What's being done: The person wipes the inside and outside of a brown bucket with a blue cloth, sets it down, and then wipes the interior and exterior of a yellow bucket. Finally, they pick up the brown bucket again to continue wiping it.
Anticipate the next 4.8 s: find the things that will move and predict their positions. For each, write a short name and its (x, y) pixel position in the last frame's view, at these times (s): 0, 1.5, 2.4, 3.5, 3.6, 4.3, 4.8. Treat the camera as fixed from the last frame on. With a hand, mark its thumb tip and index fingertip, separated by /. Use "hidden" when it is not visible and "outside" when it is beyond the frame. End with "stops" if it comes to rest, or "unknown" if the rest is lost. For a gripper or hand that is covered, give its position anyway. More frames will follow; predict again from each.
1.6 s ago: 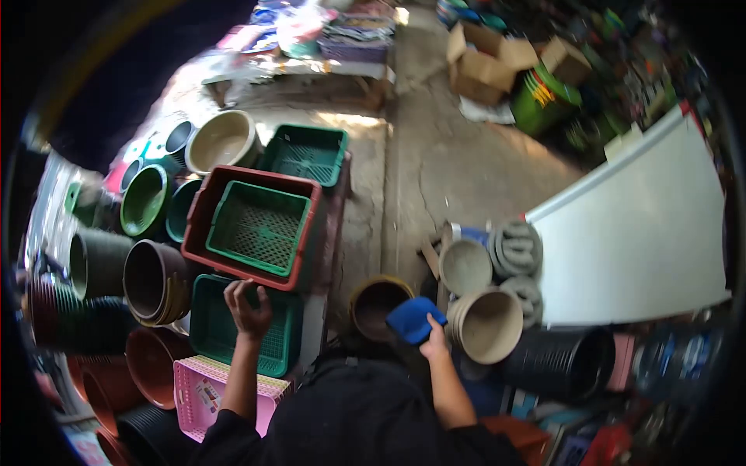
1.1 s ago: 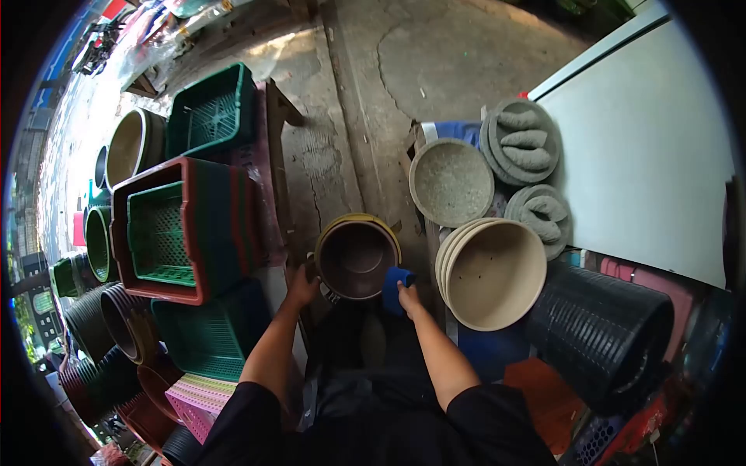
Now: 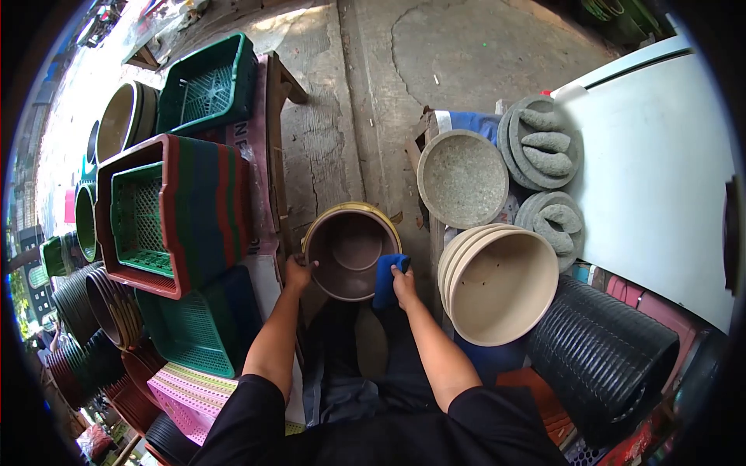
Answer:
blue cloth: (388, 280) hidden hidden (164, 399) (141, 337) (202, 419) (192, 427)
brown bucket with yellow handle: (351, 254) (236, 302) (213, 315) (204, 365) (203, 358) (193, 334) (212, 389)
left hand: (319, 263)/(305, 255) (174, 395)/(144, 373) (147, 399)/(116, 378) (140, 375)/(140, 362) (142, 374)/(143, 363) (163, 360)/(149, 330) (154, 364)/(131, 360)
right hand: (392, 265)/(395, 259) (269, 330)/(273, 308) (216, 339)/(221, 314) (138, 407)/(171, 377) (123, 338)/(139, 303) (229, 437)/(205, 412) (223, 445)/(183, 424)

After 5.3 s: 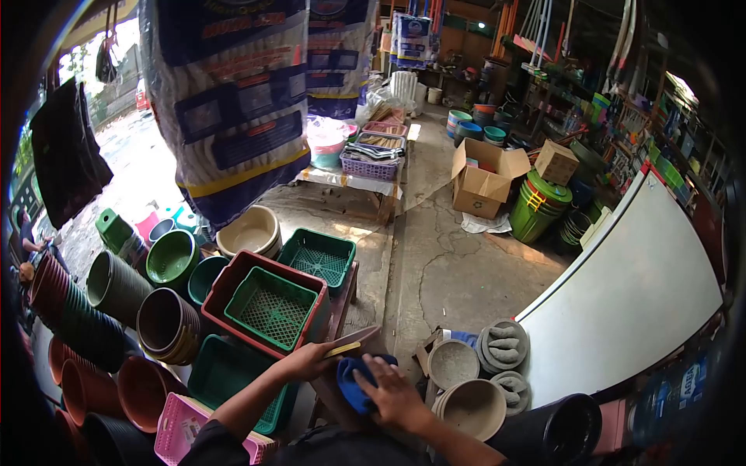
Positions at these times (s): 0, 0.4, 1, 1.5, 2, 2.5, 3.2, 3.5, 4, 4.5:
blue cloth: (357, 382) (375, 343) (414, 345) (392, 314) (408, 313) (425, 311) (429, 353) (384, 351) (278, 359) (279, 368)
brown bucket with yellow handle: (356, 384) (374, 386) (380, 295) (392, 370) (386, 359) (390, 356) (331, 342) (266, 323) (148, 310) (146, 317)
left hand: (342, 362)/(341, 354) (341, 347)/(343, 344) (314, 317)/(334, 308) (346, 362)/(349, 354) (326, 356)/(331, 350) (356, 378)/(352, 354) (292, 364)/(281, 340) (236, 366)/(217, 338) (147, 339)/(136, 327) (156, 335)/(155, 324)
right hand: (372, 405)/(358, 371) (381, 366)/(379, 315) (391, 359)/(413, 336) (400, 330)/(393, 319) (439, 362)/(427, 356) (419, 330)/(434, 301) (456, 362)/(434, 341) (412, 364)/(394, 345) (300, 366)/(284, 345) (296, 372)/(289, 362)

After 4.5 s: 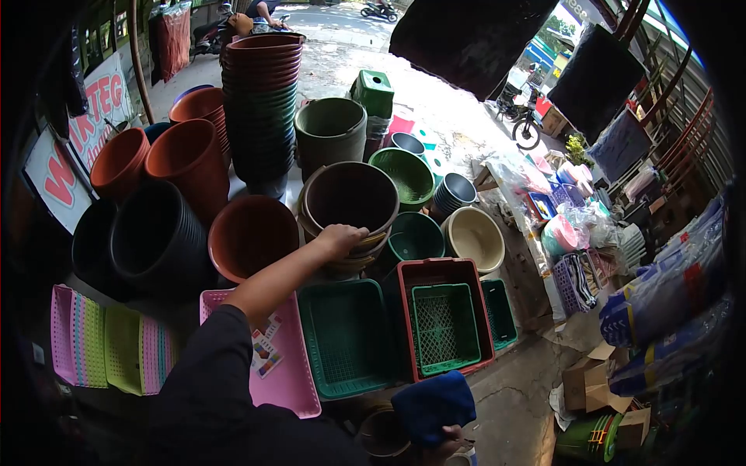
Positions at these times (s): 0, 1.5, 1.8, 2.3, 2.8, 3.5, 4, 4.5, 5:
blue cloth: (434, 407) (420, 465) (386, 465) (377, 452) (370, 453) outside outside hidden hidden
brown bucket with yellow handle: (384, 432) (384, 432) (384, 432) (386, 432) (387, 432) (417, 444) (458, 463) (442, 458) (448, 438)
left hand: (350, 243)/(362, 235) (419, 412)/(429, 409) (375, 443)/(384, 434) (376, 415)/(375, 404) (380, 414)/(382, 404) (399, 424)/(403, 410) (432, 455)/(450, 438) outside/(435, 449) (422, 455)/(439, 433)
right hand: (446, 427)/(444, 410) outside outside (386, 452)/(385, 457) (378, 454)/(377, 453) outside outside (398, 445)/(399, 430) (392, 425)/(390, 415)

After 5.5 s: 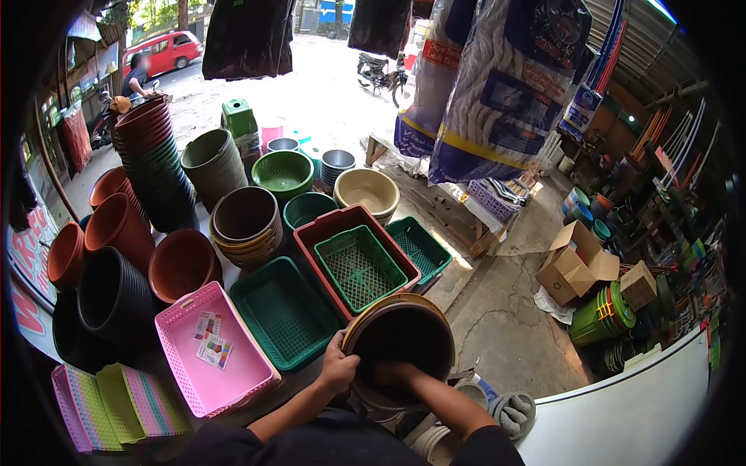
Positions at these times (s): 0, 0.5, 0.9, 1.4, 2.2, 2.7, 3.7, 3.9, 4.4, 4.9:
blue cloth: hidden hidden (402, 341) (414, 371) (371, 388) (421, 356) (481, 337) (513, 324) (466, 354) (523, 337)
brown bucket with yellow handle: (400, 352) (423, 360) (424, 353) (414, 332) (406, 354) (406, 335) (452, 379) (463, 355) (496, 311) (470, 359)
left hand: (359, 360)/(362, 333) (381, 362)/(385, 338) (389, 346)/(383, 336) (380, 336)/(378, 314) (361, 361)/(362, 339) (376, 319)/(365, 268) (432, 320)/(437, 317) (425, 295)/(430, 299) (447, 305)/(448, 302) (434, 329)/(436, 318)
right hand: (373, 372)/(371, 370) (380, 367)/(377, 369) (397, 354)/(392, 343) (415, 379)/(420, 368) (385, 412)/(383, 384) (434, 368)/(434, 349) (474, 363)/(492, 320) (511, 339)/(495, 336) (439, 365)/(463, 342) (533, 346)/(515, 351)

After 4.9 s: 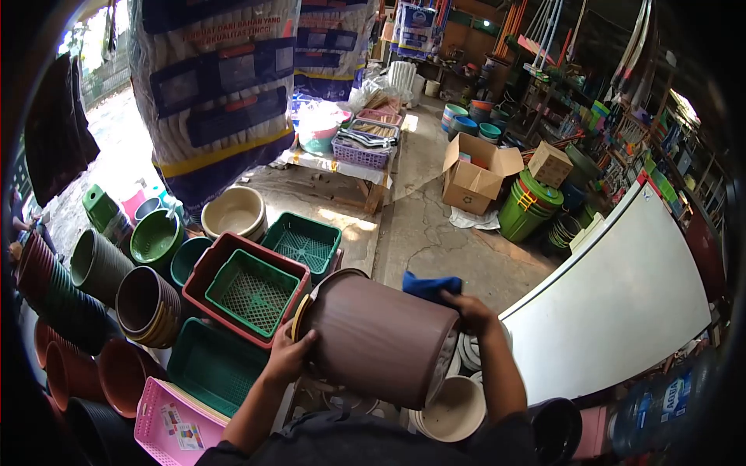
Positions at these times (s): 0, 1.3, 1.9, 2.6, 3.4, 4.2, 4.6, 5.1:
blue cloth: (429, 287) (430, 329) (321, 335) (327, 344) (344, 356) (370, 407) stops
brown bucket with yellow handle: (378, 339) (325, 314) (138, 292) (129, 294) (141, 301) stops
left hand: (316, 334)/(318, 318) (283, 335)/(271, 319) (158, 336)/(145, 319) (137, 316)/(138, 305) (171, 318)/(156, 301) (322, 393)/(314, 383) stops
right hand: (443, 291)/(430, 302) (441, 355)/(448, 328) (345, 323)/(329, 322) (341, 352)/(340, 340) (360, 348)/(354, 346) (371, 403)/(379, 405) stops

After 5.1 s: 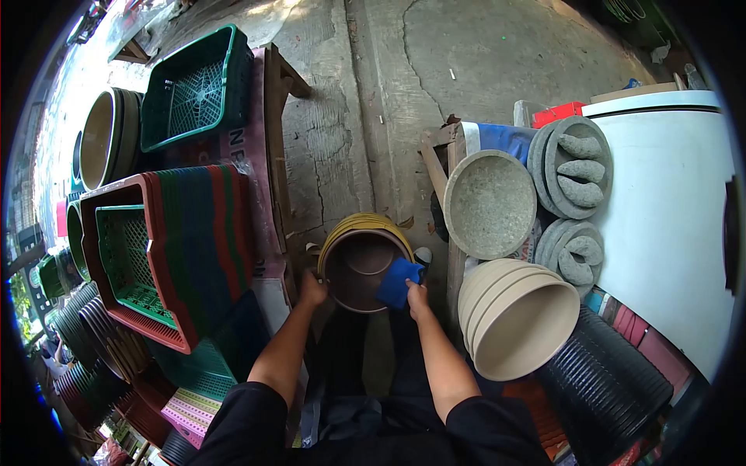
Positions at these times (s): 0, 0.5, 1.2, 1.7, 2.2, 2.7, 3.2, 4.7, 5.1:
blue cloth: (399, 283) (399, 291) (398, 395) hidden hidden hidden hidden outside (301, 448)
brown bucket with yellow handle: (365, 270) (362, 280) (320, 400) (302, 455) (261, 403) (244, 405) (252, 440) outside outside
left hand: (327, 281)/(315, 270) (325, 285)/(309, 272) (274, 410)/(253, 385) outside outside outside outside outside outside
right hand: (406, 280)/(414, 272) (408, 290)/(411, 280) (410, 402)/(413, 384) (268, 406)/(252, 383) (274, 364)/(269, 340) (299, 359)/(304, 333) (268, 400)/(282, 376) outside (349, 460)/(283, 442)

